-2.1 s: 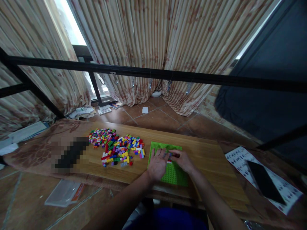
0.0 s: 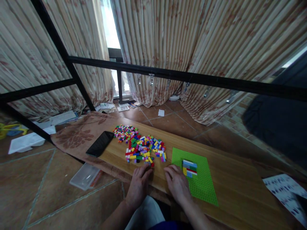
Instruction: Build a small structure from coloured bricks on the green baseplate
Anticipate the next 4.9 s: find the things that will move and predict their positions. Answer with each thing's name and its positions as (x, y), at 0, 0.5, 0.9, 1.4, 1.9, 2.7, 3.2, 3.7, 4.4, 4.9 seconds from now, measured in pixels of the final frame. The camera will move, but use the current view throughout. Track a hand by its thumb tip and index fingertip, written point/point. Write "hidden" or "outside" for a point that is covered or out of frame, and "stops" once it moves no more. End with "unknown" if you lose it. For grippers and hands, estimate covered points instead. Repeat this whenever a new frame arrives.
orange brick: hidden hidden hidden (154, 152) (158, 165) (170, 183) (168, 183) (163, 182) (156, 181) (140, 169)
lime green brick: hidden hidden hidden (157, 153) (161, 166) (171, 184) (169, 184) (172, 193) (168, 180) (163, 171)
left hand: (149, 177)/(154, 171) (145, 176)/(151, 170) (131, 160)/(128, 151) (140, 158)/(140, 150) (158, 168)/(160, 163) (173, 189)/(172, 185) (170, 188)/(170, 187) (174, 190)/(171, 189) (158, 184)/(157, 182) (143, 171)/(142, 168)
right hand: (167, 172)/(162, 172) (151, 149)/(149, 145) (151, 152)/(150, 150) (156, 156)/(155, 149) (159, 170)/(159, 162) (172, 187)/(168, 186) (171, 187)/(167, 188) (171, 197)/(167, 187) (166, 183)/(166, 175) (154, 170)/(151, 165)

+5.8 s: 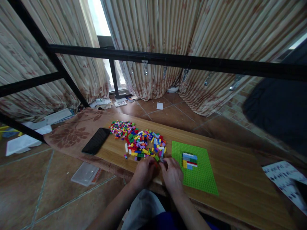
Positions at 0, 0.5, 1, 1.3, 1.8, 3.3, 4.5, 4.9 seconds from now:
grey brick: (162, 162) (162, 161) (164, 162) (164, 161) (183, 167) hidden (183, 156) (183, 156)
left hand: (152, 166)/(156, 165) (155, 166)/(156, 158) (153, 163)/(156, 155) (152, 164)/(157, 157) (161, 169)/(165, 161) (181, 172)/(184, 160) (178, 177)/(181, 165) (186, 171)/(187, 159)
right hand: (163, 164)/(162, 163) (164, 165)/(161, 157) (166, 167)/(163, 163) (164, 165)/(163, 160) (185, 171)/(183, 166) (187, 161)/(185, 157) (194, 164)/(191, 156) (208, 183)/(206, 176)

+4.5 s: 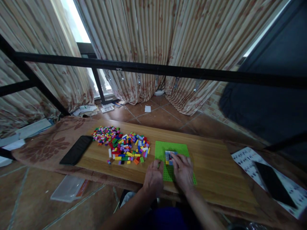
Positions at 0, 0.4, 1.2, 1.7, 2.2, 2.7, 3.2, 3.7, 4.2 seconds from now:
dark green brick: hidden hidden hidden hidden hidden hidden hidden (122, 140) (165, 178)
left hand: (161, 175)/(164, 163) (167, 168)/(168, 157) (167, 170)/(167, 156) (167, 172)/(167, 157) (105, 151)/(106, 146) (111, 145)/(113, 143) (113, 143)/(114, 143) (120, 144)/(121, 143) (159, 178)/(164, 178)
right hand: (174, 160)/(172, 154) (187, 176)/(186, 170) (174, 164)/(174, 154) (175, 164)/(176, 154) (175, 165)/(176, 157) (175, 165)/(176, 157) (175, 165)/(175, 158) (176, 163)/(175, 157) (172, 175)/(168, 170)

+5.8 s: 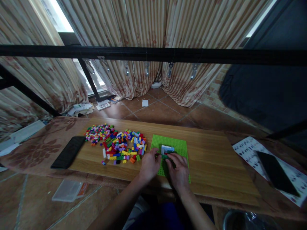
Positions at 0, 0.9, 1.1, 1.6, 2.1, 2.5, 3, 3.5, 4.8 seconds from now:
left hand: (160, 156)/(160, 150) (160, 155)/(160, 153) (159, 155)/(160, 154) (160, 155)/(162, 155) (157, 155)/(160, 154) (156, 160)/(159, 155) (142, 160)/(145, 156) (106, 148)/(109, 143) (121, 151)/(122, 149)
right hand: (168, 160)/(167, 155) (167, 160)/(166, 156) (167, 160)/(165, 158) (171, 160)/(168, 155) (180, 164)/(178, 157) (180, 163)/(178, 157) (177, 167)/(177, 160) stops

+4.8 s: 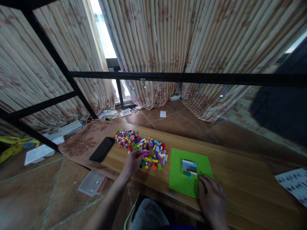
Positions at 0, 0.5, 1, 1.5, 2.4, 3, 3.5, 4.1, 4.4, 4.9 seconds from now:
yellow brick: hidden hidden hidden (139, 145) (190, 194) (205, 191) (211, 191) (196, 167) (189, 165) (189, 163)
left hand: (146, 155)/(147, 154) (136, 147)/(138, 144) (139, 147)/(140, 147) (138, 147)/(137, 148) (186, 191)/(188, 193) (175, 186)/(179, 180) (174, 182)/(177, 180) (183, 175)/(184, 165) stops
right hand: (200, 184)/(200, 178) (200, 184)/(200, 178) (200, 184)/(200, 178) (200, 183)/(200, 178) (193, 198)/(188, 192) (209, 197)/(205, 192) (214, 198)/(214, 191) (197, 170)/(197, 167) (189, 168)/(189, 164) (190, 164)/(188, 162)

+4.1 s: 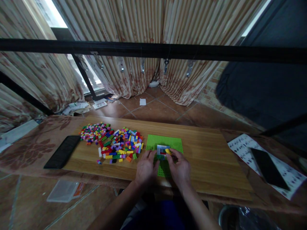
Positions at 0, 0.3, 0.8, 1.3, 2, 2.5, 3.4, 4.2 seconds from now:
yellow brick: (168, 151) (163, 150) (162, 148) (163, 149) (162, 152) stops
right hand: (168, 154)/(169, 151) (162, 153)/(163, 149) (163, 150)/(162, 147) (162, 149)/(162, 148) (164, 148)/(163, 148) stops

